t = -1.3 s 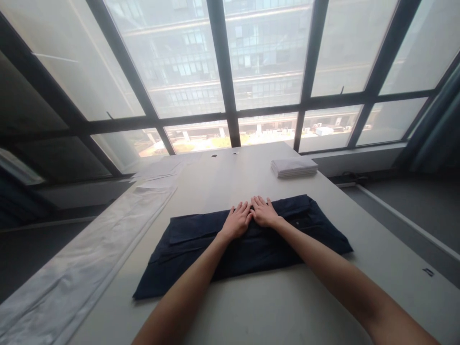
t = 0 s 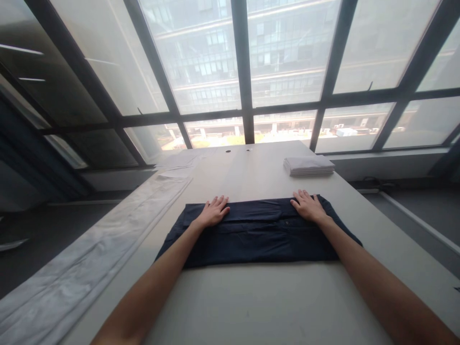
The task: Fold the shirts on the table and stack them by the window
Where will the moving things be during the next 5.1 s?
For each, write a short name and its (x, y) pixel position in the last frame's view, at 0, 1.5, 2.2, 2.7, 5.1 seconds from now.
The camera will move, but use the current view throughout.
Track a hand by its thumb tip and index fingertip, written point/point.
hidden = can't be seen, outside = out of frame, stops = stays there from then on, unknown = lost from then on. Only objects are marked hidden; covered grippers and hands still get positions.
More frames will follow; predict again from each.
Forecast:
left hand: (229, 208)/(229, 199) (274, 222)/(280, 213) (274, 221)/(279, 209) (239, 208)/(235, 197) (285, 219)/(286, 209)

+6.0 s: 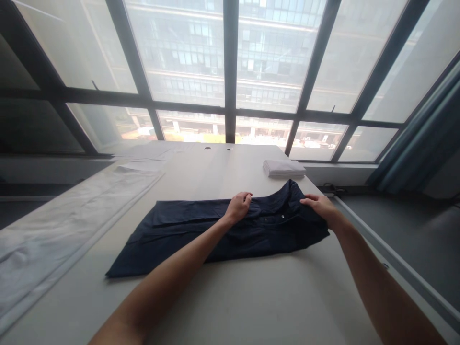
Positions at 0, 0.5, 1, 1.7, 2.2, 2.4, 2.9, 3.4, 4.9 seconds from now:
dark navy shirt: (223, 229) (210, 230) (200, 230) stops
left hand: (250, 195)/(254, 195) (249, 190)/(251, 194) (249, 196)/(249, 200) (242, 194)/(248, 194) (239, 197)/(239, 181) (249, 203)/(258, 196) (259, 216)/(261, 206) (264, 221)/(265, 208) unknown
right hand: (300, 201)/(298, 198) (264, 201)/(265, 194) (257, 252)/(250, 222) (252, 255)/(240, 227) (246, 257)/(237, 232) (252, 240)/(244, 228) (267, 227)/(265, 214) (260, 205)/(258, 197) (263, 210)/(260, 199)

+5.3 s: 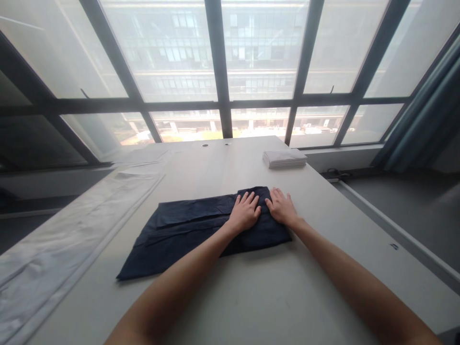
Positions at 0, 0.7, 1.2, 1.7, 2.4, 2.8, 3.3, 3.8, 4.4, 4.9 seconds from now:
left hand: (260, 208)/(259, 197) (260, 208)/(260, 197) (258, 206)/(259, 196) (250, 210)/(256, 197) (252, 204)/(254, 195) (252, 203)/(254, 195) (252, 203)/(253, 194) stops
right hand: (267, 199)/(268, 189) (268, 194)/(269, 188) (262, 207)/(259, 197) (249, 214)/(245, 200) (254, 212)/(252, 202) stops

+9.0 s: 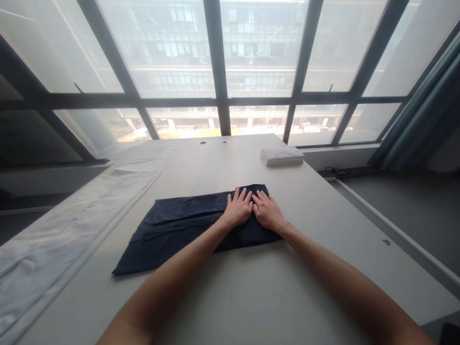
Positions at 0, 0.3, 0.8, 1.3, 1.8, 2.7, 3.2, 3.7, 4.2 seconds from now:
dark navy shirt: (203, 223) (203, 223) (203, 223) (203, 223) (207, 227) (213, 224) (230, 222) stops

